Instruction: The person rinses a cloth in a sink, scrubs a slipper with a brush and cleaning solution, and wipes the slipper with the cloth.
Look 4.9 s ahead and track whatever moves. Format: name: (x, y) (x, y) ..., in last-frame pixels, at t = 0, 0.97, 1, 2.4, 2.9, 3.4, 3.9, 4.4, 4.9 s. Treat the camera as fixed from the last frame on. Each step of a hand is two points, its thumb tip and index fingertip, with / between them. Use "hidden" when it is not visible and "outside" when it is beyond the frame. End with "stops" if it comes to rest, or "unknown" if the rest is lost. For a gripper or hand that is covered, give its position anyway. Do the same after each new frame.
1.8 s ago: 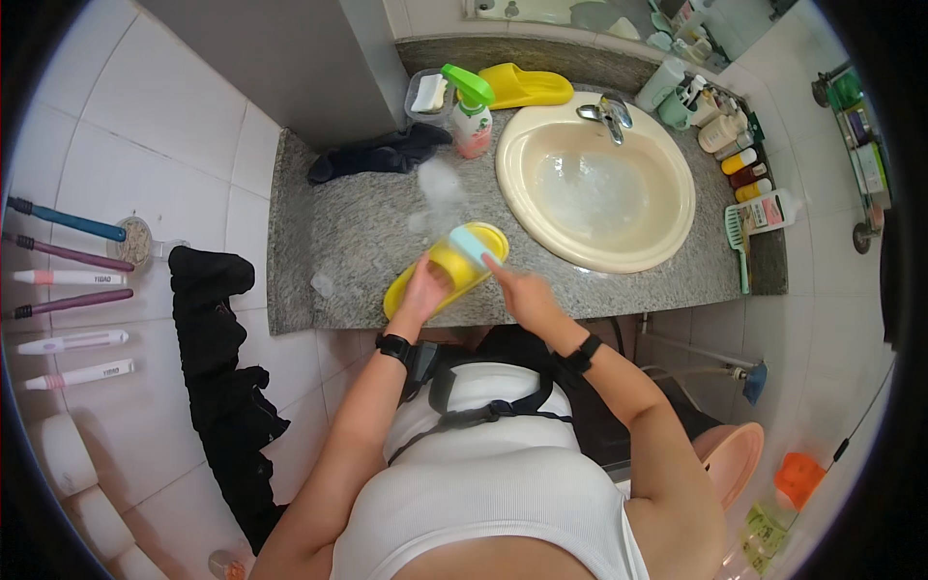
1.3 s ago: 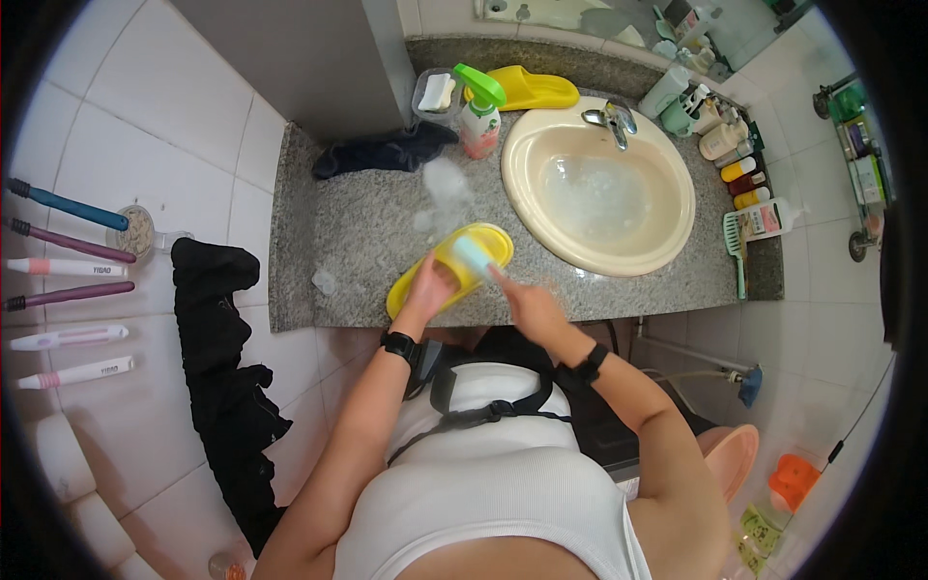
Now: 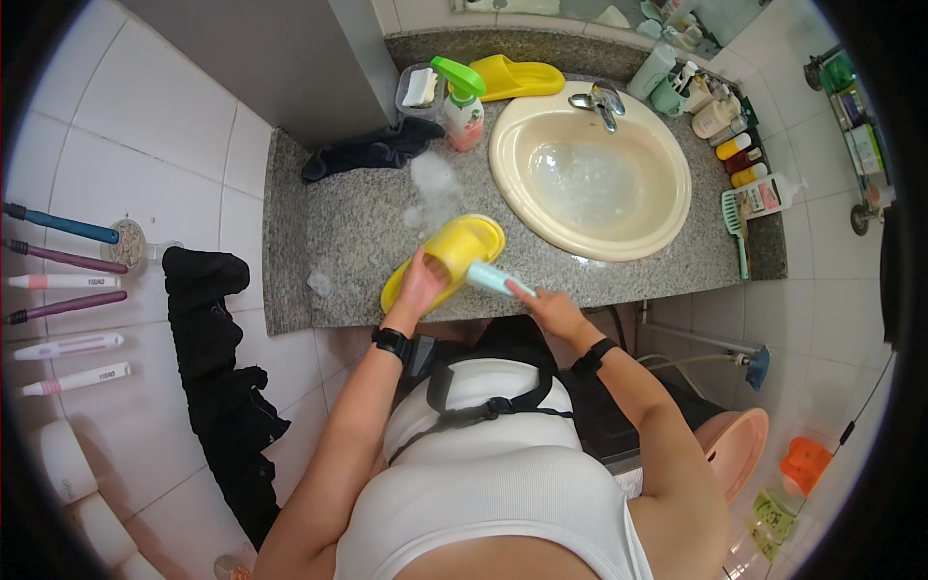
yellow slipper: (447, 261) (457, 244) (459, 241) (463, 240) (464, 236) (463, 232) (454, 235) stops
light blue scrub brush: (497, 281) (478, 236) (488, 221) (466, 228) (452, 256) (455, 249) (470, 209) (470, 202) (488, 187)
left hand: (421, 243)/(438, 245) (427, 272)/(421, 253) (426, 270)/(421, 252) (427, 274)/(424, 256) (424, 270)/(420, 257) (435, 267)/(422, 253) stops
right hand: (535, 302)/(509, 280) (517, 267)/(496, 234) (519, 260)/(501, 225) (504, 267)/(476, 239) (500, 281)/(467, 256) (497, 278)/(465, 253) (504, 241)/(487, 210) (498, 234)/(485, 210) (510, 226)/(498, 195)

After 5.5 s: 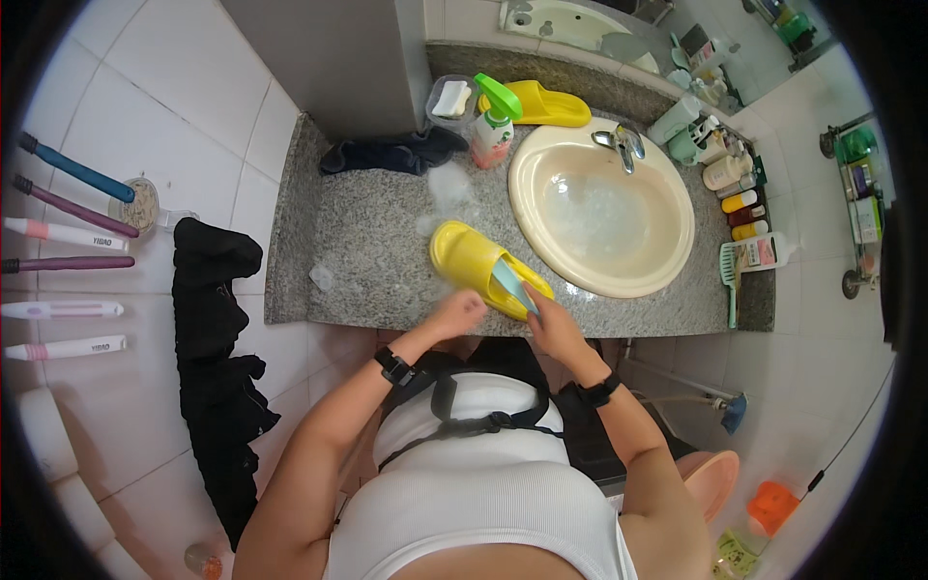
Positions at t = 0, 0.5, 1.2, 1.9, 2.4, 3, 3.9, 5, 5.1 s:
light blue scrub brush: (513, 284) (456, 245) (517, 288) (548, 312) (550, 299) (553, 306) (467, 247) (522, 299) (548, 318)
left hand: (482, 305)/(480, 305) (449, 260)/(432, 234) (450, 259)/(439, 257) (451, 254)/(438, 262) (447, 259)/(435, 263) (448, 260)/(441, 262) stops
right hand: (530, 310)/(523, 284) (502, 287)/(492, 269) (540, 308)/(525, 287) (582, 337)/(568, 315) (583, 326)/(568, 304) (587, 331)/(571, 309) (522, 293)/(507, 275) (544, 317)/(531, 297) (567, 333)/(553, 314)

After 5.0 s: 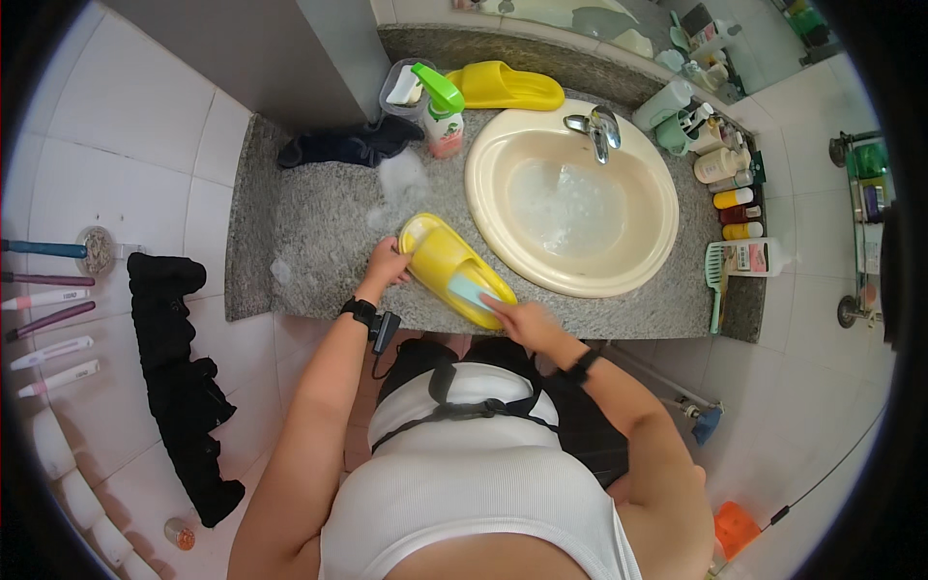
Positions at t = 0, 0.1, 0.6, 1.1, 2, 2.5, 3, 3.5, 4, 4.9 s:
yellow slipper: (452, 268) (454, 270) (452, 271) (456, 272) (480, 271) (460, 240) (467, 233) (466, 226) (461, 229) (462, 238)
light blue scrub brush: (474, 294) (502, 315) (500, 317) (488, 302) (528, 249) (550, 232) (455, 225) (451, 228) (452, 230) (485, 203)
left hand: (410, 248)/(403, 250) (409, 248)/(400, 250) (409, 249)/(399, 252) (413, 248)/(401, 249) (450, 238)/(423, 221) (439, 226)/(420, 192) (438, 227)/(431, 201) (433, 226)/(428, 200) (432, 224)/(422, 199) (445, 225)/(435, 210)
right hand: (497, 314)/(483, 293) (522, 331)/(507, 311) (517, 333)/(503, 314) (513, 322)/(499, 301) (542, 276)/(540, 249) (561, 276)/(562, 240) (496, 266)/(483, 227) (496, 266)/(486, 225) (499, 270)/(479, 234) (509, 260)/(493, 226)

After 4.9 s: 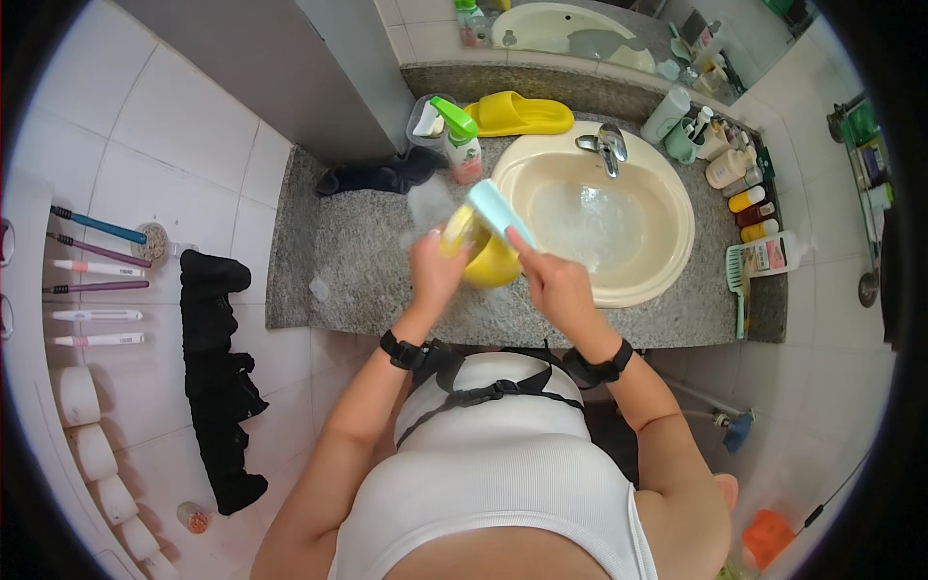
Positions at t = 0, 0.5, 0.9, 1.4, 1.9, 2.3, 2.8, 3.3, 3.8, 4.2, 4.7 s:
yellow slipper: (484, 252) (509, 246) (505, 253) (455, 284) (457, 288) (445, 294) (446, 262) stops
light blue scrub brush: (500, 216) (527, 202) (494, 237) (482, 249) (439, 272) (459, 264) (426, 283) (477, 211) (473, 225) (460, 230) (485, 210)
left hand: (468, 240)/(459, 228) (493, 235)/(487, 222) (488, 249)/(479, 233) (428, 282)/(423, 272) (420, 291)/(413, 281) (409, 300)/(405, 289) (407, 293)/(403, 281) (414, 291)/(414, 279) stops
right hand: (526, 267)/(508, 235) (546, 262)/(532, 226) (533, 271)/(519, 238) (496, 280)/(485, 250) (480, 300)/(466, 269) (489, 294)/(475, 266) (469, 294)/(449, 268) (485, 266)/(469, 232) (489, 271)/(474, 242) (483, 266)/(473, 240) (494, 261)/(483, 235)

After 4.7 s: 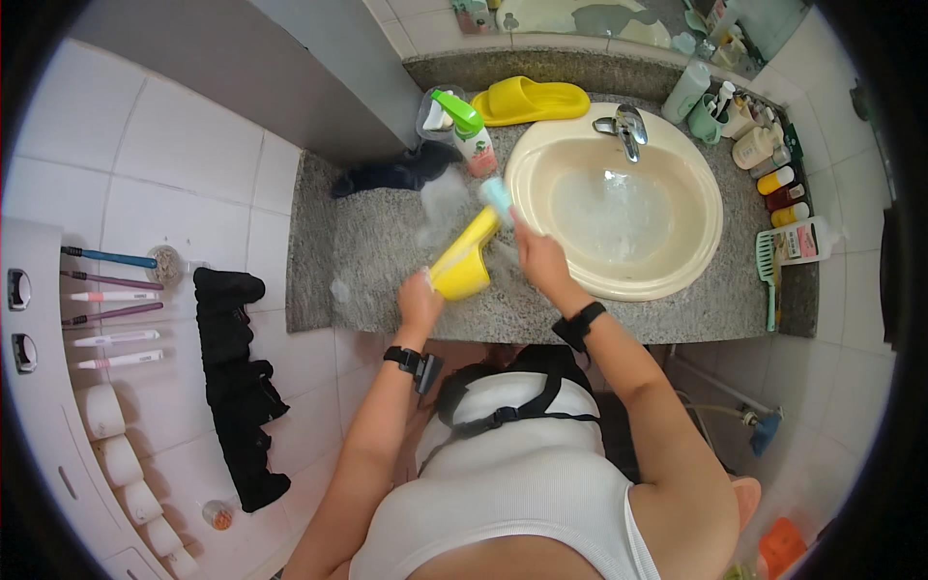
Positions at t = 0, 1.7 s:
light blue scrub brush: (499, 202) (496, 267)
left hand: (431, 284)/(428, 272) (464, 288)/(435, 255)
right hand: (511, 255)/(498, 228) (527, 281)/(505, 257)

